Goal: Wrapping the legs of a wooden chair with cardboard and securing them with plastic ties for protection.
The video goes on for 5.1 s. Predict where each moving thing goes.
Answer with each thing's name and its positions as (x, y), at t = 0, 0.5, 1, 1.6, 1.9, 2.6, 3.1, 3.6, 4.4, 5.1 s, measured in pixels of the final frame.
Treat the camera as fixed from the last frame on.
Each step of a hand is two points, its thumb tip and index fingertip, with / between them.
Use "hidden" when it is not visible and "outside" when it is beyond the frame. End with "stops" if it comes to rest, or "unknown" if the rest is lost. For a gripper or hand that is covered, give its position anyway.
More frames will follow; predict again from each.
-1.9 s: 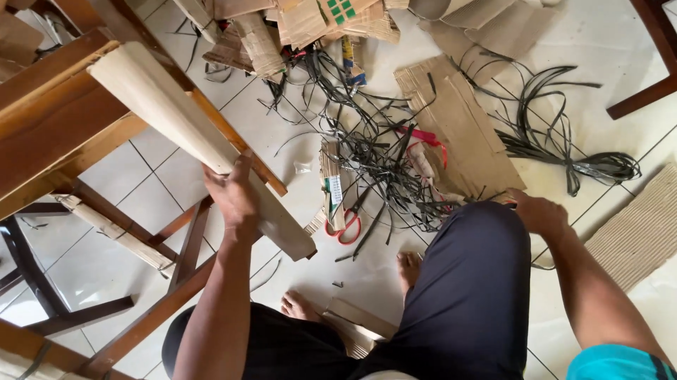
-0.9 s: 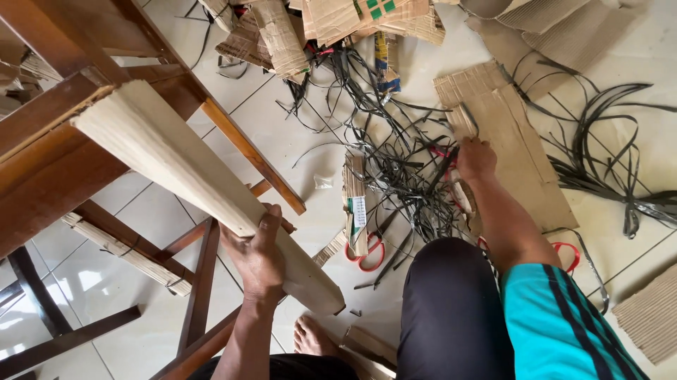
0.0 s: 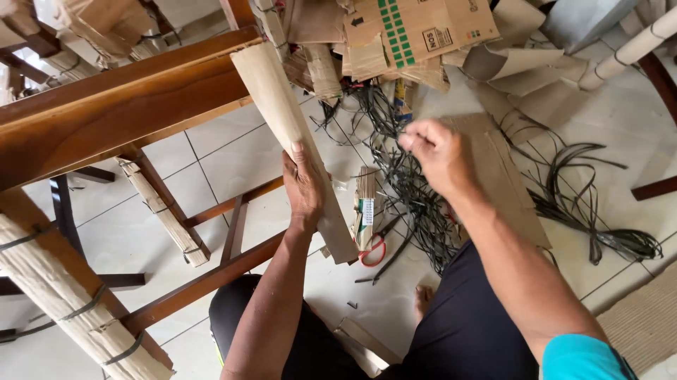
black plastic tie: (402, 137) (336, 160) (317, 154) (305, 114) (302, 116) (248, 122) (260, 124) (272, 115) (291, 107) (293, 107)
left hand: (297, 140)/(307, 149) (282, 146)/(298, 147) (278, 135)/(289, 142) (257, 107)/(276, 115) (270, 120)/(282, 118) (256, 115)/(268, 126) (261, 117)/(265, 124) (269, 110)/(270, 109) (290, 101)/(290, 99) (297, 109)/(303, 97)
right hand: (409, 135)/(405, 129) (344, 166)/(343, 169) (315, 154)/(313, 158) (302, 119)/(299, 122) (296, 119)/(294, 127) (270, 120)/(291, 101) (274, 125)/(289, 100) (272, 122)/(287, 100) (296, 113)/(304, 93) (300, 112)/(297, 106)

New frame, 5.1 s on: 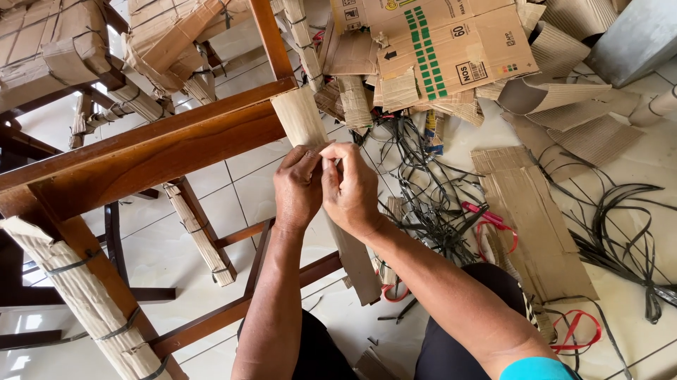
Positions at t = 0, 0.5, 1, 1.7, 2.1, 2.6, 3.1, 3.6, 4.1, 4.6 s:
black plastic tie: (323, 154) (324, 164) (318, 161) (322, 153) (319, 148) (313, 151) (313, 151) (313, 151) (315, 152) (309, 152)
left hand: (326, 155)/(333, 144) (318, 154)/(326, 150) (318, 150)/(325, 148) (312, 154)/(319, 144) (304, 151)/(304, 146) (307, 154)/(307, 154) (313, 153)/(310, 156) (310, 153)/(308, 158) (312, 153)/(309, 160) (304, 155)/(302, 163)
right hand: (329, 159)/(327, 155) (337, 146)/(332, 137) (330, 145)/(334, 147) (330, 156)/(328, 150) (327, 151)/(323, 139) (319, 149)/(308, 142) (321, 149)/(312, 146) (319, 147)/(315, 143) (330, 144)/(328, 148) (319, 145)/(328, 138)

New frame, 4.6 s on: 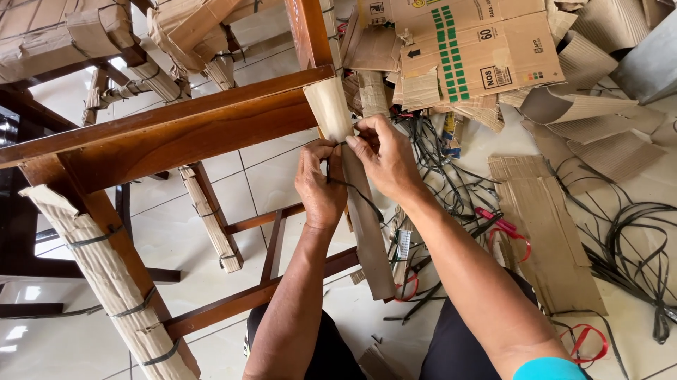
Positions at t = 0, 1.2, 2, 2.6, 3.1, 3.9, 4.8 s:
black plastic tie: (341, 144) (341, 148) (341, 148) (358, 137) (353, 137) (344, 128) (339, 139)
left hand: (336, 146)/(334, 154) (335, 150)/(333, 159) (332, 144)/(328, 150) (351, 139)/(351, 135) (348, 138)/(347, 138) (334, 137)/(338, 134) (337, 159)/(322, 134)
right hand: (351, 137)/(360, 131) (351, 135)/(356, 143) (354, 127)/(352, 139) (356, 119)/(359, 132) (362, 152)/(359, 158) (354, 140)/(353, 137) (347, 143)/(344, 145)

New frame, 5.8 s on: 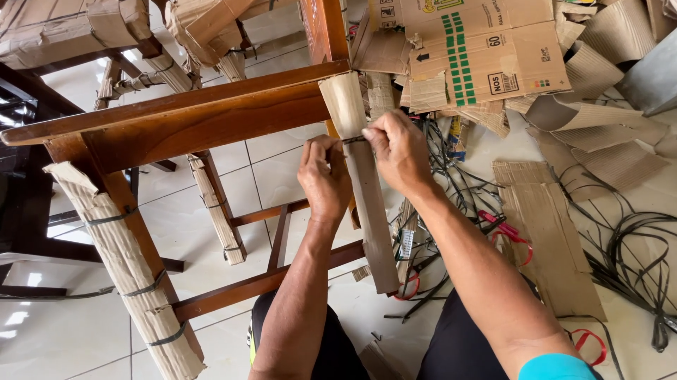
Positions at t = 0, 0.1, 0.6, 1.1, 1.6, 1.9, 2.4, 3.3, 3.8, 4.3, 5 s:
black plastic tie offcut: hidden hidden hidden hidden hidden hidden hidden hidden (304, 237) (371, 284) (372, 276)
red-handled scissors: (408, 283) (408, 283) (408, 283) (408, 283) (414, 277) (427, 288) (462, 253) (382, 198) (424, 268) (428, 303) (437, 338)
left hand: (335, 143)/(339, 145) (329, 147)/(335, 146) (336, 157)/(339, 165) (345, 190)/(355, 182) (350, 203)/(361, 189) (333, 199)/(345, 187) (334, 188)/(341, 188) (337, 202)/(345, 198) (316, 211)/(318, 212) (367, 267)/(365, 269) (379, 277)/(380, 279)
right hand: (365, 129)/(372, 134) (376, 126)/(384, 133) (390, 164)/(395, 181) (410, 255)/(406, 268) (409, 288)/(410, 278) (427, 292)/(436, 285) (448, 250)/(446, 248) (379, 196)/(379, 202) (417, 263)/(418, 263) (430, 301)/(435, 289) (373, 265)/(376, 239)

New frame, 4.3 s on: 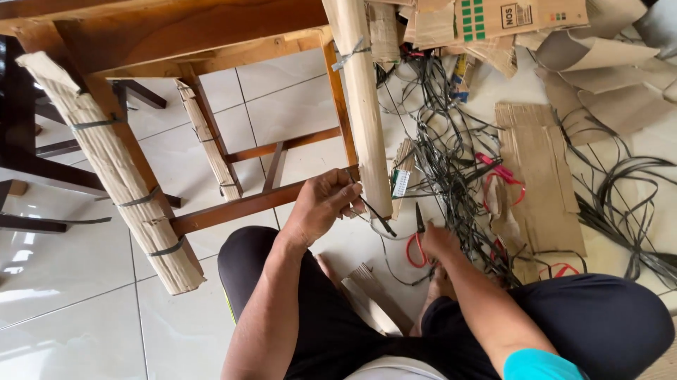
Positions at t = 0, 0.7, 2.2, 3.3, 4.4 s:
black plastic tie offcut: (365, 205) (366, 204) (373, 210) (372, 201) (386, 199)
red-handled scissors: (419, 239) (430, 253) stops
left hand: (361, 188)/(359, 191) (373, 205)/(374, 209) (367, 196)/(370, 194) (375, 203)/(378, 209) (392, 191)/(394, 210)
right hand: (421, 238)/(427, 228) (367, 190)/(371, 170) (382, 187)/(378, 195) (370, 208)/(385, 197) (403, 190)/(394, 187)

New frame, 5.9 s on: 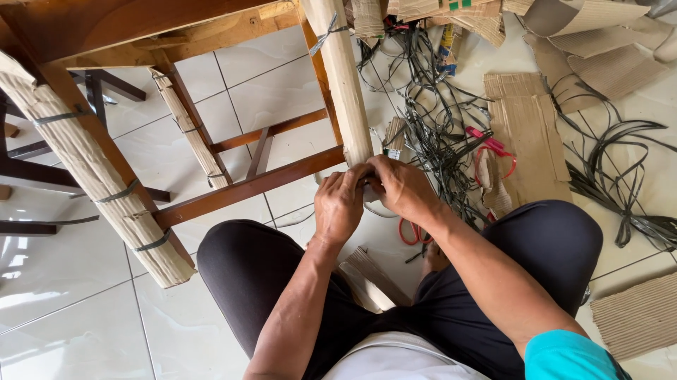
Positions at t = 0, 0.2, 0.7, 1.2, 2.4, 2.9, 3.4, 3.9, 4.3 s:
black plastic tie offcut: (367, 177) (367, 175) (367, 175) (369, 174) (366, 182) (351, 183) (353, 185) (360, 179) (364, 170)
left hand: (361, 179)/(367, 167) (359, 176)/(366, 165) (362, 176)/(361, 181) (365, 178)/(365, 185) (349, 188)/(349, 192) (355, 179)/(350, 190) (345, 179)/(357, 178) (356, 179)/(351, 176) (367, 179)/(373, 177)
right hand: (368, 182)/(368, 173) (367, 175)/(373, 173) (373, 179)/(367, 171) (371, 176)/(367, 168) (395, 180)/(395, 182) (360, 202)/(363, 208) (377, 168)/(377, 180) (380, 169)/(380, 174) (369, 183)/(374, 188)

